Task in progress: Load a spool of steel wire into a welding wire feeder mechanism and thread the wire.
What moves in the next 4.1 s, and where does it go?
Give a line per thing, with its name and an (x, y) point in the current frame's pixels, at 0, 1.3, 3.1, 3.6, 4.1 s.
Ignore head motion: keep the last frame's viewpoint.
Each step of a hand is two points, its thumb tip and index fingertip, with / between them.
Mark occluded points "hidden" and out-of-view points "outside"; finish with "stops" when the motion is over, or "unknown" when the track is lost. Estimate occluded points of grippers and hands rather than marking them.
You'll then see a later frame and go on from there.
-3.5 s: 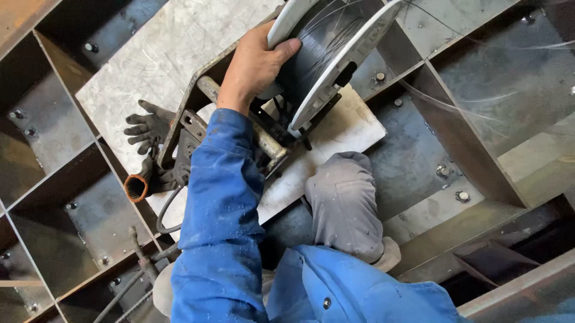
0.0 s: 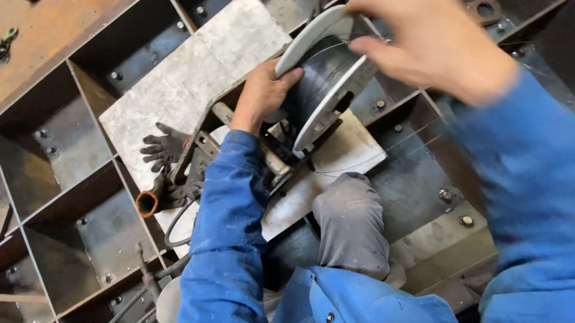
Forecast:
white spool of welding wire: (325, 76) (306, 77) (331, 79) (332, 76) (327, 72)
loose length of thin steel wire: (395, 148) (315, 104) hidden (499, 47) (405, 22)
left hand: (301, 72)/(297, 63) (311, 84)/(298, 63) (314, 100)/(306, 62) (316, 101)/(307, 65) (314, 86)/(302, 59)
right hand: (364, 50)/(359, 13) (321, 109)/(322, 96) unknown

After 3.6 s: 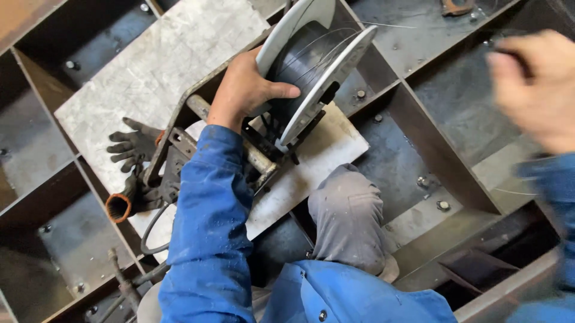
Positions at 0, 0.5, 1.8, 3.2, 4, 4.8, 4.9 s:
white spool of welding wire: (313, 67) (307, 63) (305, 67) (298, 69) (301, 71) (303, 77) (303, 76)
loose length of thin steel wire: (485, 38) (388, 9) (491, 21) (413, 47) (399, 122) (375, 135) (375, 135)
left hand: (296, 95)/(286, 55) (293, 79)/(279, 49) (292, 80)/(280, 51) (289, 82)/(274, 55) (285, 85)/(273, 55) (285, 86)/(275, 58) (285, 87)/(273, 60)
right hand: (478, 57)/(489, 41) (394, 8)/(398, 4) (537, 139)/(530, 130) (315, 159)/(307, 135) (368, 178)/(351, 162) (390, 239)/(377, 208) (357, 135)/(364, 62)

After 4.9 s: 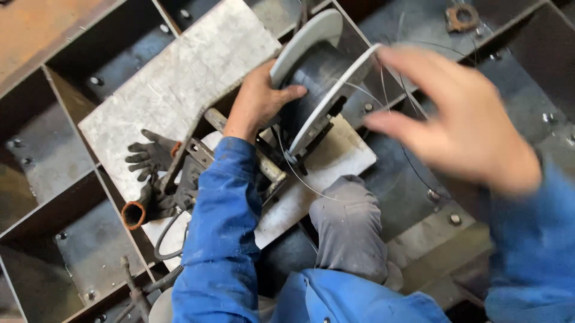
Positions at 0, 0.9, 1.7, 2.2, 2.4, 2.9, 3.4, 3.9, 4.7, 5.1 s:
white spool of welding wire: (321, 81) (312, 81) (319, 78) (318, 77) (319, 75) (331, 80) (354, 73) (355, 76) (349, 79) (352, 82)
loose length of thin steel wire: (400, 112) (328, 45) (393, 139) (495, 90) (514, 71) (427, 65) (430, 69) (434, 86) (446, 59) (470, 65)
left hand: (303, 91)/(293, 66) (303, 93)/(290, 64) (312, 97)/(279, 41) (305, 88)/(289, 49) (305, 86)/(290, 49) (306, 93)/(296, 62) (338, 37)/(313, 54) (326, 31)/(317, 26) (321, 57)/(305, 50) (315, 77)/(300, 68)
right hand: (375, 130)/(382, 62) (331, 57)/(330, 44) (430, 161)/(400, 148) (511, 136)/(504, 128) (509, 121)/(510, 100) (402, 85)/(403, 70) (396, 83)/(395, 73) (383, 86)/(386, 84) (413, 65)/(412, 62) (403, 47)/(404, 44)

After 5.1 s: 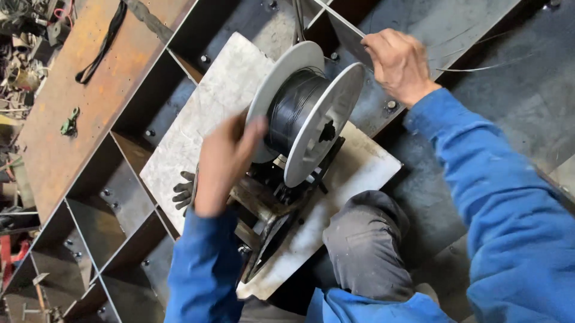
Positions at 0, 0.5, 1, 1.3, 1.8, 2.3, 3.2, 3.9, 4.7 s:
white spool of welding wire: (304, 111) (302, 112) (302, 114) (303, 105) (301, 102) (303, 104) (291, 118) (305, 106) (289, 116)
loose length of thin steel wire: (427, 65) (436, 68) (414, 74) (431, 72) (425, 72) (420, 80) (429, 59) (412, 22) (375, 22)
left hand: (259, 122)/(248, 114) (266, 91)/(249, 87) (265, 117)/(246, 113) (257, 112)/(251, 105) (260, 90)/(250, 92) (269, 65)/(265, 63) (258, 106)/(237, 99) (268, 80)/(261, 84) (345, 60)/(344, 55)
right hand: (369, 49)/(367, 45) (363, 66)/(352, 59) (363, 72)/(351, 65) (372, 70)/(365, 68) (369, 80)/(365, 76) (369, 78)/(369, 72) (377, 50)/(375, 50) (387, 34)/(381, 31) (368, 88)/(376, 68)

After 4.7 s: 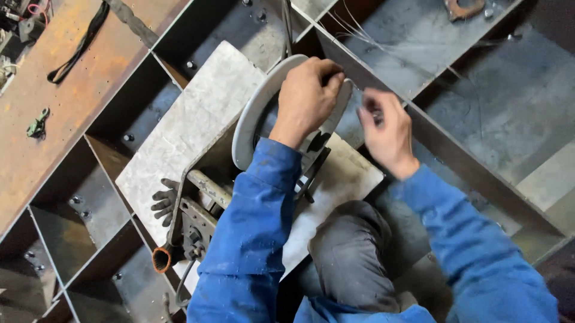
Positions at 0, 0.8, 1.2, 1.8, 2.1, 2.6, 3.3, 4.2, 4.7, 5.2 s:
loose length of thin steel wire: (368, 43) (444, 71) (470, 51) (436, 65) (428, 58) (470, 11) (429, 40) (434, 36) (449, 65) (497, 71)
left hand: (341, 75)/(340, 72) (334, 76)/(330, 73) (329, 74)/(328, 68) (334, 73)/(333, 66) (335, 75)/(336, 68) (332, 77)/(330, 71) (332, 79)/(331, 72) (338, 87)/(336, 80) (332, 78)/(326, 72) (337, 82)/(333, 75)
right hand: (362, 104)/(369, 85) (428, 68)/(437, 36) (490, 53)/(490, 44) (440, 56)/(438, 48) (421, 59)/(423, 61) (528, 31)/(525, 34) (419, 72)/(432, 41) (425, 36)/(432, 34) (446, 68)/(452, 63) (496, 73)/(508, 67)

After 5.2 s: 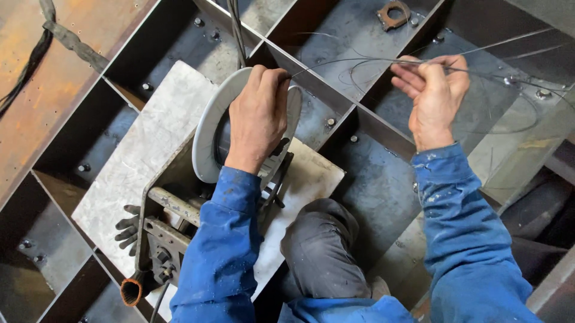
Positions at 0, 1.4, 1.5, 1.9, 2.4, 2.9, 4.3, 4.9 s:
loose length of thin steel wire: (422, 63) (428, 42) (420, 53) (445, 64) (478, 57) (375, 62) (432, 58) (373, 69)
left hand: (287, 83)/(283, 77) (273, 72)/(274, 62) (273, 72)/(274, 62) (267, 68)/(267, 60) (260, 64)/(261, 60) (265, 69)/(267, 60) (263, 69)/(263, 64) (249, 65)/(251, 61)

